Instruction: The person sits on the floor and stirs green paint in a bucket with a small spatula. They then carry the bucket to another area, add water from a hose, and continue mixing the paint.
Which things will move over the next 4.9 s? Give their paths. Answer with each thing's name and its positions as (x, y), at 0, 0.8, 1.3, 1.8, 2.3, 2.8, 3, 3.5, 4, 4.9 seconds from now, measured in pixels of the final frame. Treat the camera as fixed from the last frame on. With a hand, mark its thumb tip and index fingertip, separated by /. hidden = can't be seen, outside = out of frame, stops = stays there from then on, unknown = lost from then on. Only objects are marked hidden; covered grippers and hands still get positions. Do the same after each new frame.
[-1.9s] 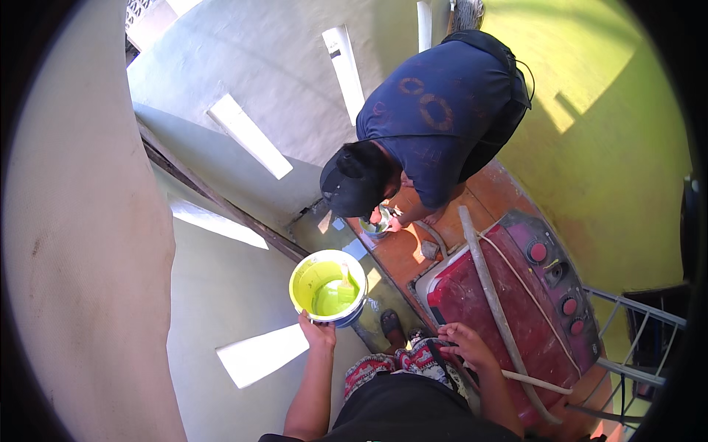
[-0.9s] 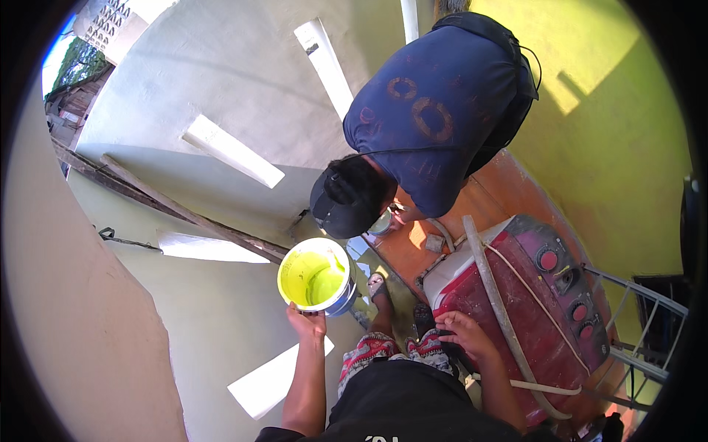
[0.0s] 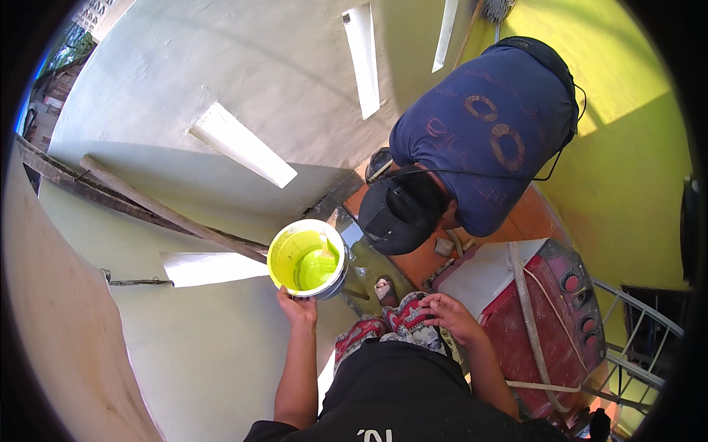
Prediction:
bucket of green paint: (308, 260) (305, 254) (308, 262) (310, 291) (335, 318) (476, 380) (536, 389) (574, 399) (567, 378) outside
left hand: (279, 286)/(290, 277) (278, 282)/(287, 271) (283, 294)/(292, 282) (273, 312)/(282, 306) (285, 315)/(294, 312) (421, 375)/(422, 368) (510, 375)/(501, 370) (582, 367)/(577, 349) (595, 369)/(593, 354) (599, 418)/(595, 417)
right hand: (434, 302)/(425, 301) (423, 304)/(411, 309) (424, 307)/(414, 312) (420, 307)/(410, 313) (423, 331)/(416, 321) (509, 394)/(503, 377) (550, 409)/(546, 397) (573, 428)/(570, 414) (577, 435)/(582, 416) outside

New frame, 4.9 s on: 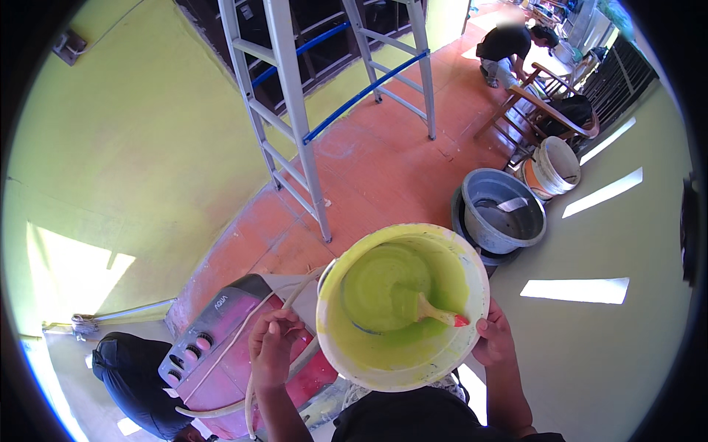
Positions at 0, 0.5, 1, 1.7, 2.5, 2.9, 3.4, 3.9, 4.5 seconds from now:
bucket of green paint: (402, 307) (427, 204) (354, 180) (277, 177) (238, 169) (208, 186) (191, 206) (173, 213) (175, 200)
left hand: (270, 324)/(285, 314) (352, 292)/(342, 289) (362, 282)/(350, 287) (348, 278)/(349, 287) (353, 297)/(358, 309) (358, 310)/(367, 325) (351, 319)/(359, 327) (218, 327)/(226, 324) (180, 258)/(187, 265)
right hand: (482, 322)/(467, 295) (489, 192)/(474, 177) (397, 142)/(379, 143) (299, 129)/(286, 144) (257, 130)/(254, 142) (226, 146)/(223, 157) (200, 176)/(202, 183) (178, 182)/(179, 189) (175, 170)/(177, 178)

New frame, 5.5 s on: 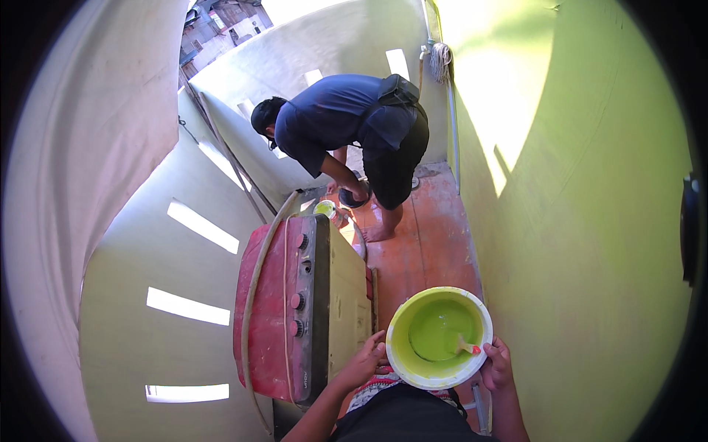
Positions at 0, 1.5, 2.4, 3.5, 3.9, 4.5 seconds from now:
bucket of green paint: (439, 337) (452, 200) (452, 149) (452, 149) (449, 149) (445, 146)
left hand: (384, 344)/(386, 336) (437, 216)/(422, 214) (442, 161)/(432, 159) (442, 158)/(432, 158) (439, 157)/(429, 159) (437, 155)/(424, 156)
right hand: (487, 344)/(482, 336) (511, 183)/(506, 185) (472, 94)/(469, 97) (421, 54)/(421, 56) stops

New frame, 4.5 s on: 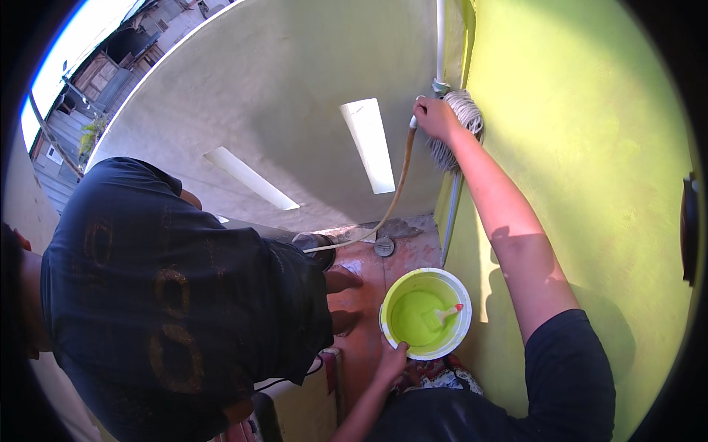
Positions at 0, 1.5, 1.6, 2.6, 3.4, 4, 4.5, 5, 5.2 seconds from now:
bucket of green paint: (425, 314) (354, 240) (347, 237) (300, 282) (288, 301) (270, 292) (267, 267) (271, 262) (271, 262)
tan water hose: (395, 199) (395, 199) (395, 199) (395, 199) (395, 199) (308, 254) (288, 251) (282, 248) (280, 252)
left hand: (406, 343)/(390, 325) (362, 267)/(350, 269) (359, 259)/(354, 258) (315, 287)/(316, 292) (301, 309)/(300, 318) (278, 301)/(276, 307) (272, 280)/(266, 282) (275, 277)/(267, 275) (276, 277)/(268, 275)
right hand: (417, 107)/(418, 109) (434, 116)/(432, 117) (433, 116)/(432, 119) (451, 116)/(448, 119) (329, 154)/(334, 147) (297, 259)/(296, 250) (279, 255)/(282, 253) (276, 253)/(278, 250) (277, 255)/(277, 251)

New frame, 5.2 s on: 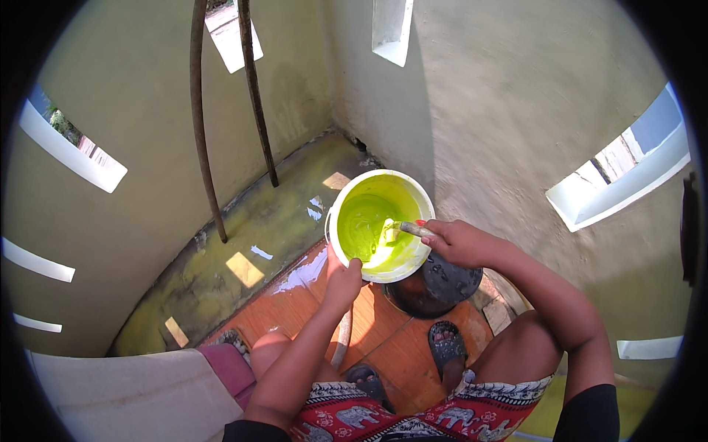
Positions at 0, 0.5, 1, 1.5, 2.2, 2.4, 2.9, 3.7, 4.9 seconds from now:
bucket of green paint: (381, 225) (379, 224) (347, 214) (346, 240) (369, 273) stops
red-tipped paintbrush: (394, 232) (394, 232) (394, 232) (363, 242) (366, 287) (353, 289) (362, 292) (369, 272) (360, 285)
tan water hose: (420, 231) (425, 231) (485, 271) (441, 249) stops
left hand: (357, 261)/(344, 236) (354, 261)/(340, 235) (327, 252)/(311, 232) (325, 276)/(309, 251) (334, 286)/(322, 271) (336, 286)/(326, 270) stops
right hand: (428, 240)/(424, 226) (431, 239)/(428, 232) (443, 238)/(450, 237) (380, 245)/(376, 235) (382, 288)/(381, 287) (367, 286)/(367, 286) (374, 292)/(373, 290) (381, 272)/(380, 270) (370, 283)/(372, 282)

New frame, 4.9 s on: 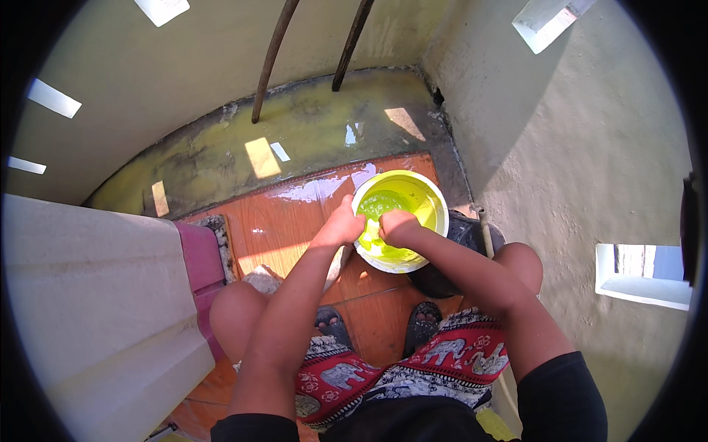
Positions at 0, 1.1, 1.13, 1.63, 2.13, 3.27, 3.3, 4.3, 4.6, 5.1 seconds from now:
red-tipped paintbrush: (378, 227) (390, 203) (396, 206) (392, 203) (392, 200) (399, 194) (399, 200) (379, 223) (396, 195) (376, 196)
left hand: (361, 214)/(354, 198) (358, 212)/(346, 195) (358, 212)/(347, 195) (359, 212)/(348, 196) (363, 205)/(353, 191) (359, 200)/(353, 180) (359, 201)/(353, 181) (358, 205)/(350, 190) (360, 205)/(350, 195) (359, 204)/(349, 196)
right hand: (388, 229)/(389, 229) (396, 207)/(398, 207) (401, 206)/(403, 206) (398, 208)/(400, 207) (397, 204)/(398, 205) (408, 207)/(408, 206) (408, 211)/(407, 210) (392, 228)/(391, 228) (405, 204)/(405, 203) (384, 206)/(385, 205)

